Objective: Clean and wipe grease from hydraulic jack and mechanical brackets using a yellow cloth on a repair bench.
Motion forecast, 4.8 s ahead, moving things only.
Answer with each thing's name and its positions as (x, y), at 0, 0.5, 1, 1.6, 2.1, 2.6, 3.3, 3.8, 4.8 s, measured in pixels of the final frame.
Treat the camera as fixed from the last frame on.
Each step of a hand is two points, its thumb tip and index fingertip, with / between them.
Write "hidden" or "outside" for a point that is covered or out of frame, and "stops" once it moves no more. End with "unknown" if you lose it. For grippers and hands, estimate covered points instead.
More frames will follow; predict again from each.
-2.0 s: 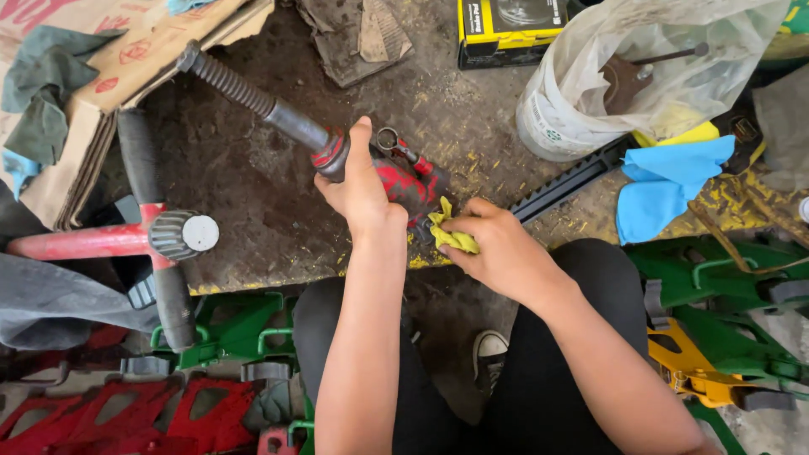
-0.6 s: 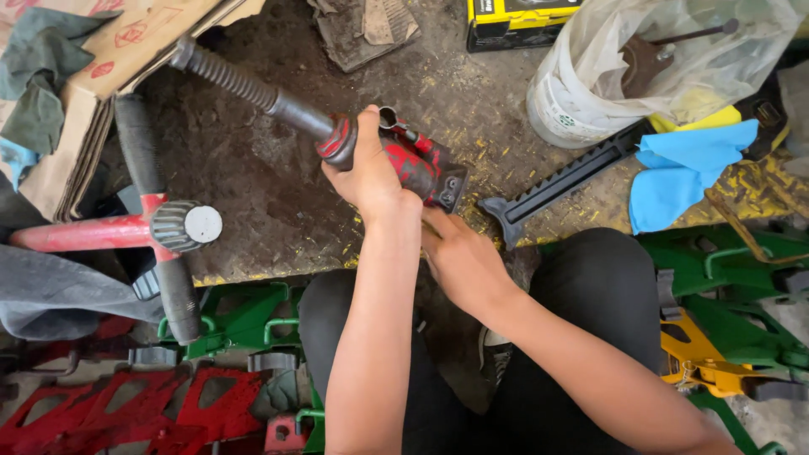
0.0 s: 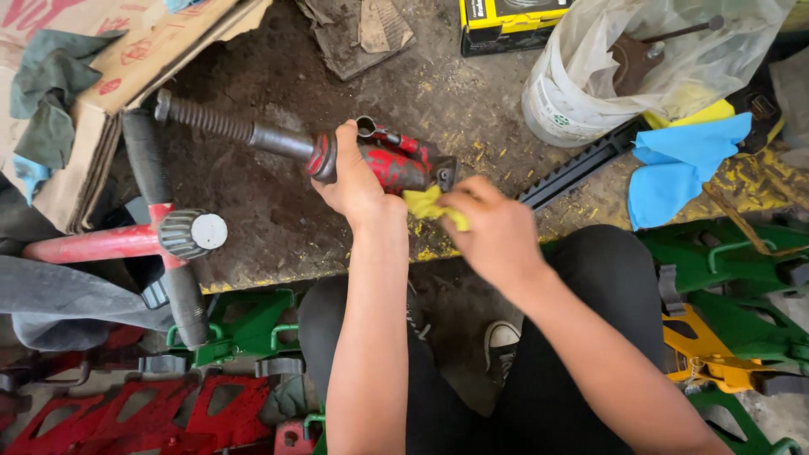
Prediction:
red hydraulic bottle jack: (331, 157) (343, 133) (347, 85) (358, 44) (393, 14) (398, 2) outside stops
crumpled yellow rag: (432, 206) (519, 156) (486, 180) (474, 180) (455, 196) (448, 222) (465, 408) (489, 341) (549, 170)
black toothed ratchet bar: (571, 172) (571, 172) (571, 172) (571, 172) (571, 172) (571, 172) (623, 181) (528, 204) (513, 255)
left hand: (349, 124)/(331, 134) (362, 107)/(328, 111) (367, 69)/(324, 67) (385, 47)/(339, 24) outside unknown
right hand: (446, 220)/(447, 205) (527, 163)/(519, 152) (492, 177)/(501, 171) (465, 170)/(481, 173) (445, 188)/(461, 186) (438, 219)/(453, 215) (435, 403)/(455, 387) (475, 377)/(489, 357) (560, 182)/(555, 167)

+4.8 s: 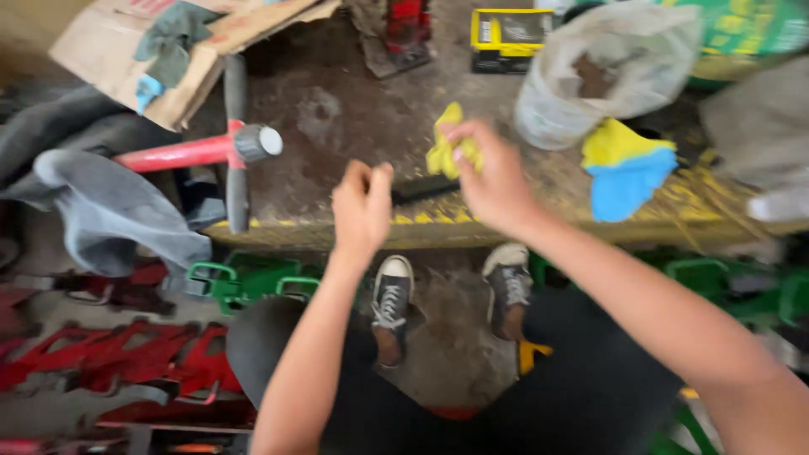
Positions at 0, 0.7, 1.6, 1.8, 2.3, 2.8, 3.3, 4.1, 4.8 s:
crumpled yellow rag: (450, 145) (375, 192) (417, 187) (431, 188) (413, 192) (405, 198) (404, 216) (391, 217) (406, 204)
black toothed ratchet bar: (423, 190) (425, 147) (439, 150) (429, 169) (443, 145) (435, 154) (413, 166) (416, 169) (423, 210)
left hand: (384, 165)/(371, 187) (404, 187)/(394, 192) (404, 200)/(404, 196) (407, 204)/(403, 199) (396, 197)/(399, 187) (396, 203)/(394, 188) (375, 190)/(377, 175) (375, 198)/(383, 183) (413, 214)/(389, 209)
right hand: (459, 154)/(453, 142) (415, 192)/(398, 178) (433, 186)/(419, 180) (452, 177)/(440, 181) (416, 193)/(405, 175) (416, 200)/(394, 177) (413, 236)/(397, 191) (400, 209)/(386, 204) (418, 184)/(403, 185)

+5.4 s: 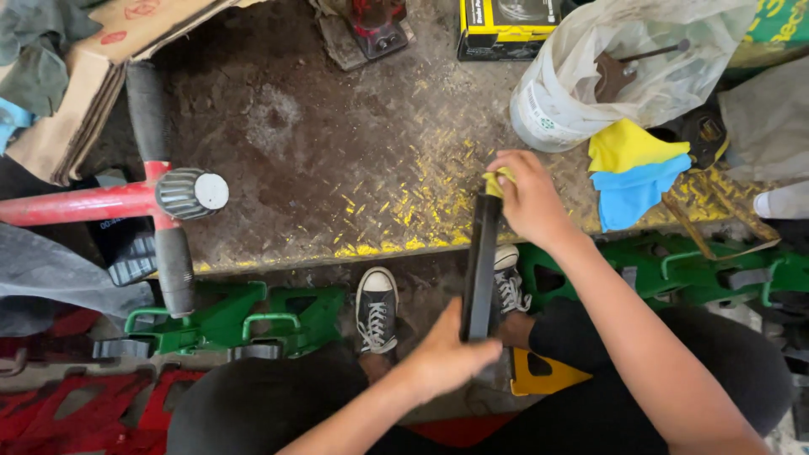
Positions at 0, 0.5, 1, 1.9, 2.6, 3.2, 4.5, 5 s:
crumpled yellow rag: (497, 182) (548, 178) (583, 171) (614, 193) (581, 182) (595, 208) (702, 239) (615, 187)
black toothed ratchet bar: (482, 265) (513, 288) (522, 267) (535, 291) (548, 281) (557, 288) (610, 241) (533, 214)
left hand: (496, 346)/(484, 308) (505, 363)/(481, 312) (502, 362)/(480, 307) (501, 384)/(484, 312) (496, 375)/(491, 313) (496, 379)/(502, 318) (447, 278)/(502, 260) (440, 272)/(497, 281)
right hand: (500, 178)/(492, 170) (560, 152)/(565, 154) (607, 145)/(569, 151) (612, 201)/(576, 164) (627, 163)/(564, 163) (609, 184)/(585, 223) (788, 150)/(722, 141) (661, 96)/(579, 79)

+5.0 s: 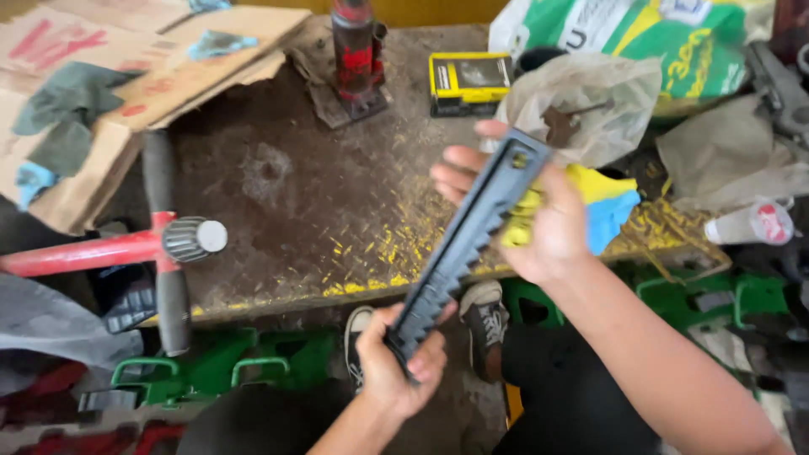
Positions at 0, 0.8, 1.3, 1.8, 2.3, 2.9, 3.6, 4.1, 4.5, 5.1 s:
crumpled yellow rag: (522, 217) (543, 180) (501, 176) (441, 196) (436, 223) (425, 220) (414, 211) (418, 214) (415, 221) (422, 227)
black toothed ratchet bar: (465, 246) (459, 262) (435, 271) (396, 275) (382, 276) (360, 267) (366, 281) (365, 279) (368, 279) (375, 279)
left hand: (394, 308)/(447, 311) (365, 319)/(402, 311) (362, 318)/(402, 302) (348, 313)/(378, 303) (346, 308)/(359, 307) (322, 303)/(336, 303) (331, 302)/(341, 313) (330, 301)/(339, 310) (337, 302)/(350, 311) (350, 301)/(364, 305)
right hand: (542, 145)/(480, 134) (569, 128)/(549, 126) (518, 192)/(485, 153) (457, 207)/(435, 187) (448, 229)/(432, 220) (436, 226)/(432, 211) (424, 236)/(405, 210) (442, 233)/(413, 212) (428, 238)/(409, 220) (419, 232)/(418, 214)

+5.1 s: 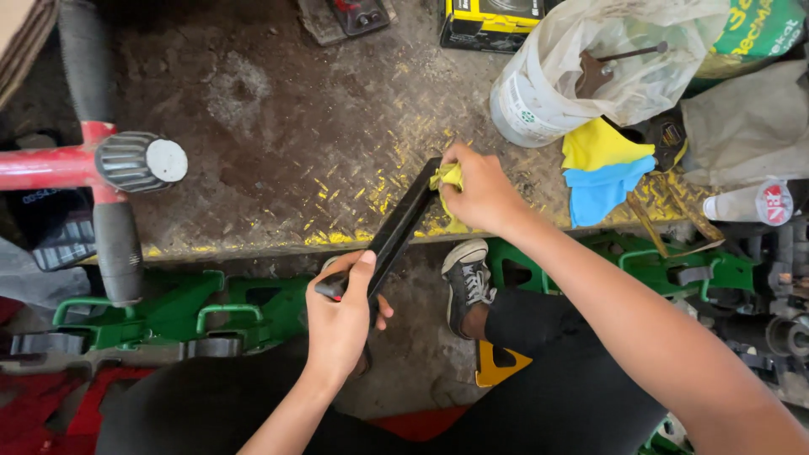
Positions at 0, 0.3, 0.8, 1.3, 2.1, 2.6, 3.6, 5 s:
crumpled yellow rag: (447, 183) (422, 224) (403, 286) (354, 278) (330, 281) (346, 272) (502, 79) (478, 79)
black toothed ratchet bar: (393, 234) (391, 234) (400, 224) (405, 220) (408, 218) (418, 216) (501, 144) (409, 131)
left hand: (363, 255)/(376, 261) (326, 247)/(372, 256) (292, 255)/(372, 254) (293, 255)/(363, 252) (284, 261)/(351, 250) (297, 266)/(383, 250) (498, 171)/(464, 126) (440, 151)/(439, 99)
right hand: (444, 188)/(446, 167) (422, 234)/(418, 209) (399, 303)/(385, 277) (385, 302)/(344, 284) (351, 299)/(326, 276) (370, 269)/(362, 263) (499, 73)/(492, 74) (471, 173)/(439, 94)

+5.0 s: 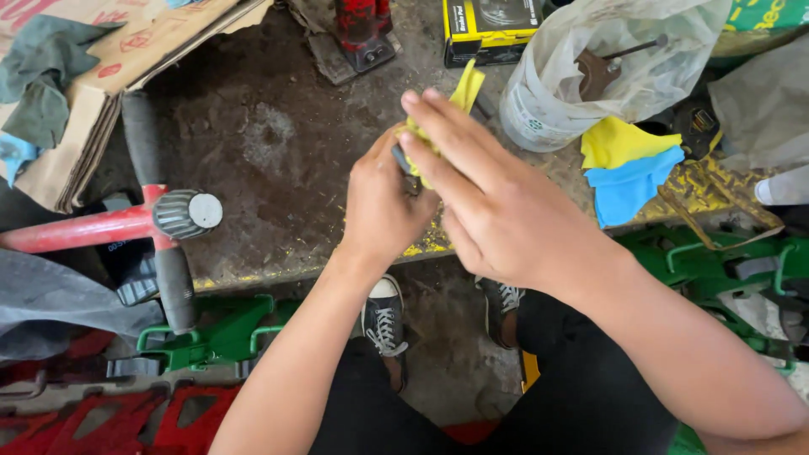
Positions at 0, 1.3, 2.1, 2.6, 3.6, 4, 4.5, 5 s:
crumpled yellow rag: (445, 116) (474, 93) (462, 110) (473, 126) (439, 144) (470, 138) (458, 156) (464, 161)
black toothed ratchet bar: (404, 162) (435, 126) (417, 145) (436, 140) (399, 124) (438, 149) (428, 137) (439, 142)
left hand: (436, 175)/(427, 130) (460, 154)/(430, 103) (430, 152)/(404, 130) (449, 153)/(426, 108) (415, 134)/(404, 106) (458, 167)/(443, 123) (450, 148)/(430, 115) (457, 156)/(440, 124)
right hand: (455, 197)/(410, 136) (484, 111)/(468, 65) (464, 129)/(441, 90) (480, 130)/(450, 106) (451, 161)/(430, 109) (470, 158)/(443, 123) (477, 165)/(457, 139) (480, 169)/(447, 140)

